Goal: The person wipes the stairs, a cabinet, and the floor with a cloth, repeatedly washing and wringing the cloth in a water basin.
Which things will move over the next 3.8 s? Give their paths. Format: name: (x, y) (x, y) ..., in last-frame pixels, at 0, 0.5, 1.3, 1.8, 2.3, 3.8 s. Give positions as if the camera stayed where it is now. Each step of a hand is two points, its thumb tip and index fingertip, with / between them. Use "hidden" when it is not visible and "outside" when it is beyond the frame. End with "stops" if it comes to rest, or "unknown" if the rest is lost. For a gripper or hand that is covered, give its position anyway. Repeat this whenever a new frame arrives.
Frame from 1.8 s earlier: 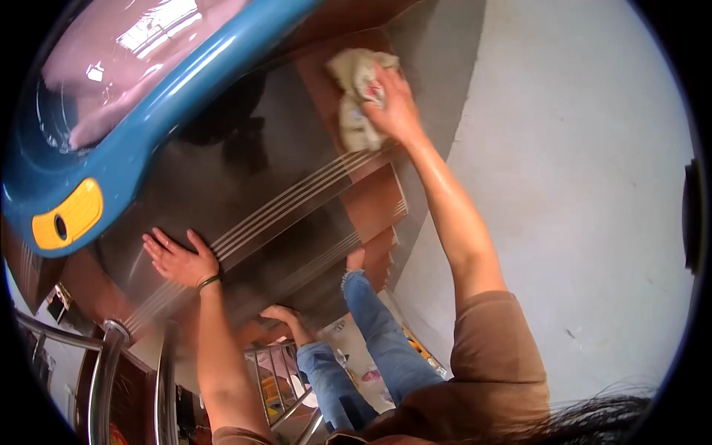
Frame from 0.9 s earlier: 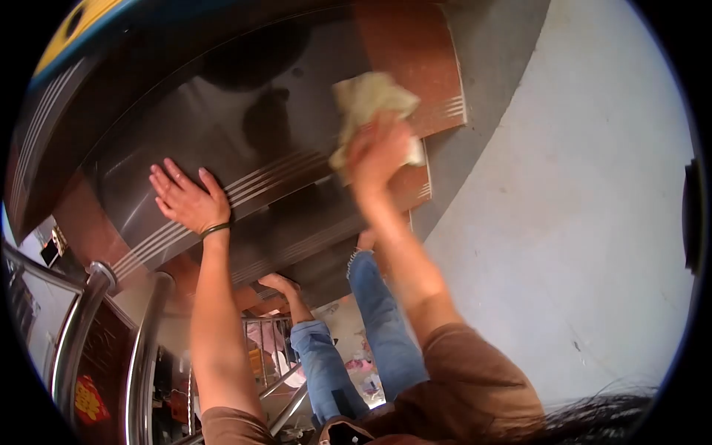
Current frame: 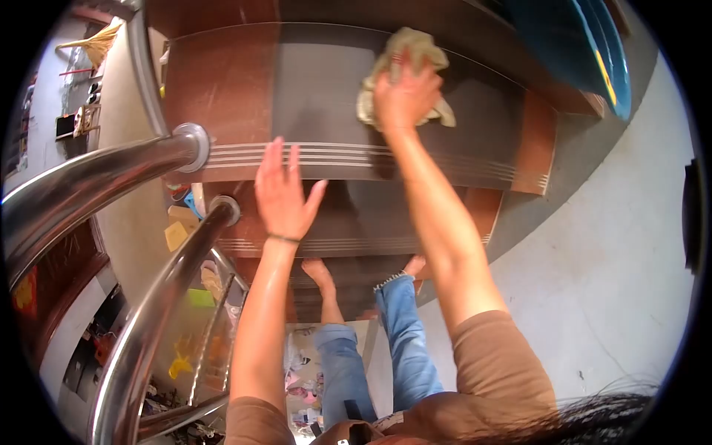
cream cleaning cloth: (405, 76) (218, 62) (464, 141) (224, 195) (461, 166) (371, 113)
left hand: (322, 181)/(295, 145) (319, 182)/(308, 150) (340, 312)/(321, 280) (336, 340)/(323, 319) (339, 340)/(332, 325) (368, 252)/(359, 238)
right hand: (386, 75)/(405, 50) (206, 73)/(195, 61) (450, 141)/(473, 124) (213, 203)/(213, 178) (459, 166)/(477, 160) (361, 132)/(350, 109)

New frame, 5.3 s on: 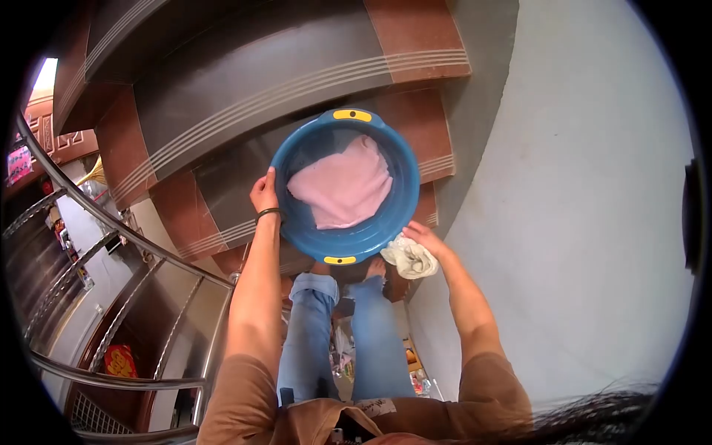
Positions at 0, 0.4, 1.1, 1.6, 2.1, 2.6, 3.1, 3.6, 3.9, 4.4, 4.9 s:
cream cleaning cloth: (411, 258) (428, 277) (536, 80) outside (450, 7) (459, 266) (540, 301) (538, 298) (538, 298) (446, 217) (400, 125)
blue plastic basin: (344, 187) (347, 203) outside outside hidden hidden hidden hidden hidden outside hidden
left hand: (270, 167)/(275, 177) (253, 192)/(269, 207) (105, 28)/(108, 38) unknown
right hand: (403, 227)/(399, 229) (416, 248)/(412, 243) outside outside outside (490, 235)/(479, 237) (575, 285)/(565, 287) (575, 283)/(563, 285) (576, 283)/(564, 285) (482, 193)/(467, 188) (386, 119)/(413, 108)

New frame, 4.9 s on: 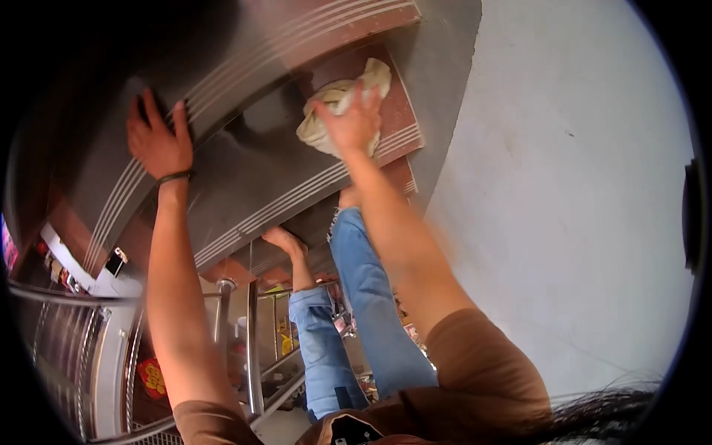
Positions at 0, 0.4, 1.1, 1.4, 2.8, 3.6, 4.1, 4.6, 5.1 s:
cream cleaning cloth: (339, 109) (344, 109) (371, 75) (349, 107) (187, 244) (166, 216) (169, 211) (140, 267) (200, 260)
left hand: (176, 104)/(148, 89) (177, 99)/(154, 79) (180, 96)/(155, 75) (178, 98)/(154, 79) (300, 289)/(289, 279) (196, 298)/(188, 291) (176, 233)/(166, 219) (138, 265)/(136, 272) (211, 255)/(195, 262)
right hand: (318, 107)/(355, 80) (325, 109)/(327, 82) (359, 91)/(365, 58) (362, 126)/(348, 91) (208, 248)/(191, 233) (168, 234)/(161, 219) (174, 221)/(172, 207) (143, 279)/(134, 277) (207, 272)/(199, 265)

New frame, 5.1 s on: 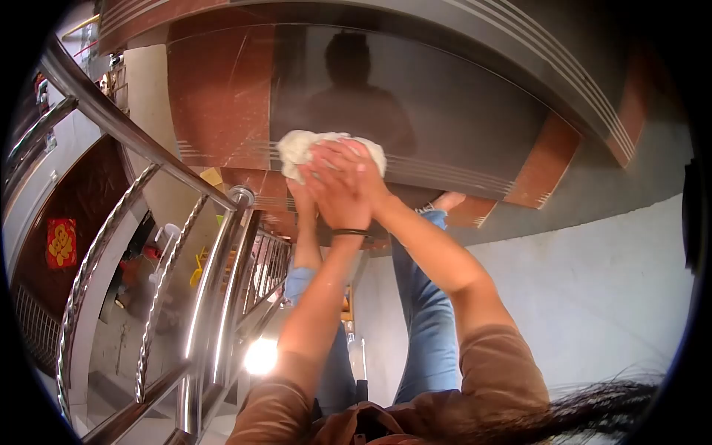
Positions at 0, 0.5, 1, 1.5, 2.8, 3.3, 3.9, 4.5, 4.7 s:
cream cleaning cloth: (328, 157) (504, 143) (334, 80) (345, 157) (664, 136) (660, 102) (641, 78) (604, 44) (639, 58)
left hand: (364, 166)/(314, 153) (445, 186)/(430, 151) (291, 156)/(264, 129) (365, 177)/(329, 152) (669, 216)/(682, 186) (651, 204)/(655, 171) unknown
right hand: (324, 180)/(314, 161) (522, 150)/(532, 138) (318, 103)/(336, 76) (331, 180)/(319, 153) (640, 125)/(654, 118) (639, 74)/(649, 77) (634, 92)/(647, 88) (583, 39)/(597, 27) (602, 15)/(623, 20)

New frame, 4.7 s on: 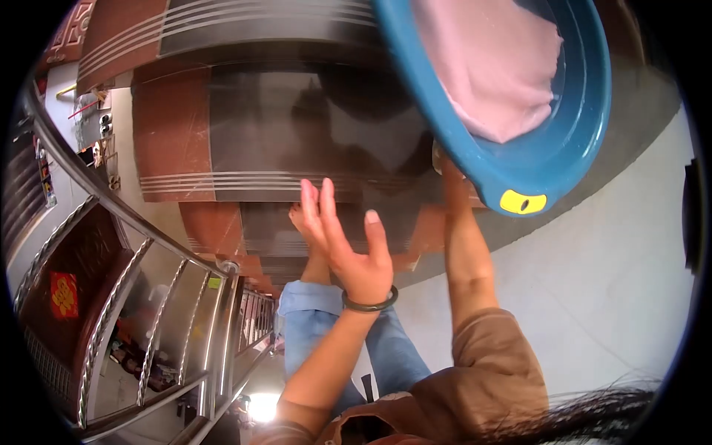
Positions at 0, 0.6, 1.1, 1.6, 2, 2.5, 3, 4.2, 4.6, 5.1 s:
cream cleaning cloth: (438, 158) (178, 119) (178, 106) (158, 103) (145, 148) (244, 152) (202, 166) (454, 268) (467, 293) (523, 192)
left hand: (370, 213)/(327, 181) (228, 224)/(202, 212) (245, 168)/(191, 163) (198, 96)/(165, 79) (162, 128)/(133, 133) (284, 161)/(265, 138) (234, 163)/(201, 150) (453, 262)/(457, 248) (449, 285)/(457, 268) (449, 267)/(445, 257)
right hand: (422, 125)/(448, 115) (182, 142)/(170, 112) (335, 121)/(341, 85) (335, 121)/(341, 87) (336, 123)/(342, 90) (341, 122)/(348, 94) (431, 168)/(435, 146) (475, 257)/(451, 246) (466, 292)/(466, 259) (504, 196)/(520, 176)

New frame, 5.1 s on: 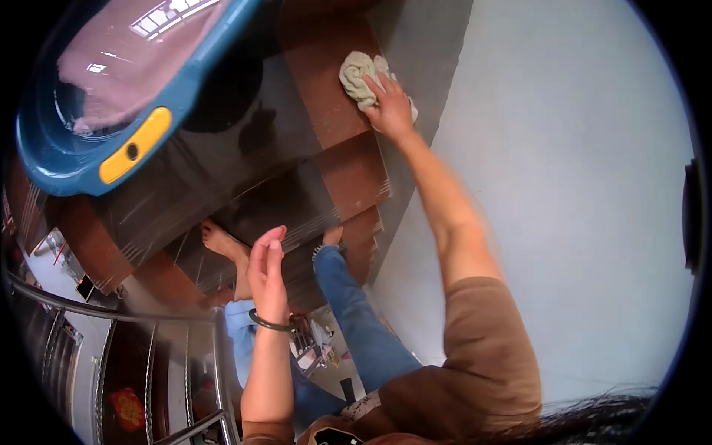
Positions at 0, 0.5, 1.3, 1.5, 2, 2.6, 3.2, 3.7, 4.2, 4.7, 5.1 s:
cream cleaning cloth: (373, 87) (283, 169) (134, 236) (137, 242) (46, 301) hidden hidden hidden hidden hidden hidden
blue plastic basin: (131, 78) (131, 78) (131, 78) (131, 78) (131, 78) (139, 26) (127, 23) hidden hidden hidden hidden
left hand: (269, 238)/(277, 227) (245, 242)/(255, 231) (121, 297)/(123, 286) (98, 291)/(100, 281) (30, 254)/(37, 240) unknown
right hand: (366, 108)/(364, 73) (281, 167)/(280, 151) (134, 246)/(124, 234) (135, 244)/(134, 234) (104, 211)/(109, 221) unknown

